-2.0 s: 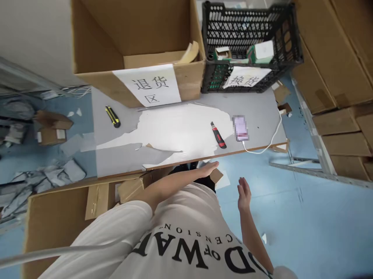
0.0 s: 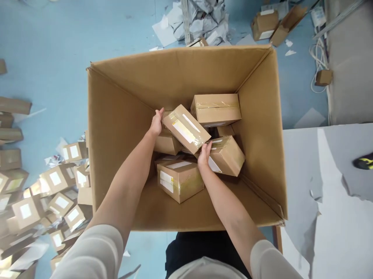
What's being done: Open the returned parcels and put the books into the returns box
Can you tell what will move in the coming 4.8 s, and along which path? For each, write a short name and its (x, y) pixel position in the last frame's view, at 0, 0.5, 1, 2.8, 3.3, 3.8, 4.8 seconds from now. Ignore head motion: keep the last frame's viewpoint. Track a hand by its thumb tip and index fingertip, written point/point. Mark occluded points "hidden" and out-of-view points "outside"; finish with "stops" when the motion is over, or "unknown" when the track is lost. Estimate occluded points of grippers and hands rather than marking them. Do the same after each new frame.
taped cardboard parcel with white labels: (186, 129) (183, 132) (181, 149) outside outside outside outside
right hand: (205, 144)/(211, 140) (206, 140)/(208, 133) (221, 137)/(212, 129) outside unknown

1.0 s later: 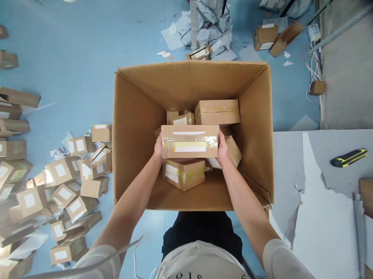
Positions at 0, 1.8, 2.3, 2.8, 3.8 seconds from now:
taped cardboard parcel with white labels: (190, 142) outside outside outside outside
left hand: (163, 131)/(171, 130) outside/(350, 278) (365, 272)/(349, 272) (314, 268)/(314, 259) (346, 258)/(318, 242)
right hand: (223, 135)/(215, 127) outside unknown

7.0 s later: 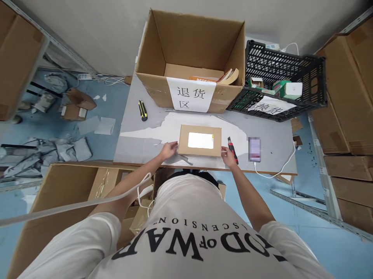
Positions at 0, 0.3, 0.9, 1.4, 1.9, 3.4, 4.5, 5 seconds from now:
red and black utility knife: (232, 150) (232, 150) (232, 150) (231, 147) (220, 128) (223, 141) (238, 152) (237, 152)
left hand: (180, 146)/(180, 144) (185, 156)/(184, 150) (183, 140)/(181, 149) (188, 145)/(182, 144) (187, 143)/(182, 142) (187, 142)/(182, 142) (196, 157)/(196, 129) (197, 155)/(197, 129)

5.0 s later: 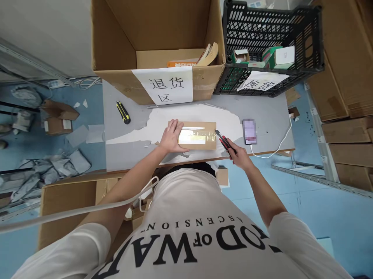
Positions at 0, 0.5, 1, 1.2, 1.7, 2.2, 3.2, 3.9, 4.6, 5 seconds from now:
red and black utility knife: (226, 145) (226, 155) (229, 155) (220, 156) (213, 122) (201, 118) (210, 157) (218, 136) (216, 147) (219, 153)
taped cardboard parcel with white labels: (195, 136) (194, 136) (192, 137) (192, 137) (191, 133) (190, 135) (190, 134) (186, 133) stops
left hand: (188, 151)/(184, 123) (188, 152)/(183, 123) (176, 128)/(170, 115) (171, 124)/(172, 120) (174, 147)/(172, 145) (177, 154)/(174, 153) (179, 113)/(178, 113) (171, 140)/(167, 126) (187, 148)/(180, 123) (186, 148)/(179, 124)
right hand: (229, 149)/(227, 139) (230, 160)/(226, 149) (230, 154)/(228, 149) (220, 153)/(219, 151) (216, 112)/(216, 114) (209, 109)/(208, 110) (218, 151)/(216, 148) (221, 133)/(221, 127) (219, 146)/(219, 134) (224, 153)/(220, 141)

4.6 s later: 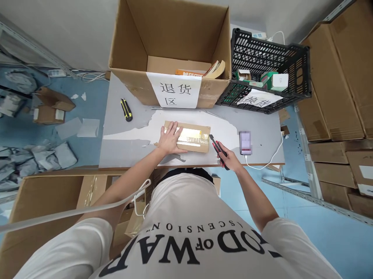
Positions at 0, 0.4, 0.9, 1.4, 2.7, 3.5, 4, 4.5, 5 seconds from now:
red and black utility knife: (219, 151) (221, 156) (227, 162) (220, 145) (196, 150) stops
left hand: (187, 152)/(183, 127) (186, 151)/(182, 127) (187, 151)/(182, 127) (184, 155)/(187, 144) (182, 161)/(184, 147) (169, 150)/(171, 128) (168, 150)/(169, 129) (169, 149)/(171, 129) (169, 146)/(172, 129)
right hand: (218, 153)/(218, 141) (222, 160)/(219, 148) (228, 163)/(227, 152) (219, 152)/(222, 144) (197, 119)/(199, 119) (190, 151)/(193, 142) (190, 154)/(192, 151) (204, 156)/(201, 147) (203, 158)/(202, 156)

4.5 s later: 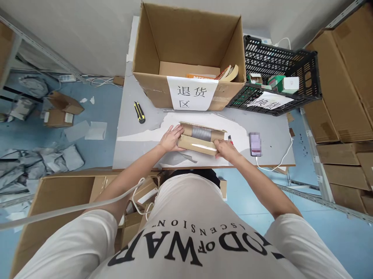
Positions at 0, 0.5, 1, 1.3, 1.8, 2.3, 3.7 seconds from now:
white foam wrapping sheet: (201, 134) (201, 134) (201, 134) (201, 134) (201, 134) (202, 134) (220, 116)
left hand: (184, 150)/(185, 130) (184, 147)/(186, 130) (202, 145)/(199, 147) (200, 145)/(196, 141) (192, 152)/(185, 122) (191, 151)/(184, 119) (239, 156)/(222, 125)
right hand: (218, 156)/(215, 148) (218, 158)/(216, 156) (211, 144)/(210, 147) (214, 141)/(214, 139) (217, 151)/(224, 125) (213, 136)/(211, 124) (233, 129)/(230, 119)

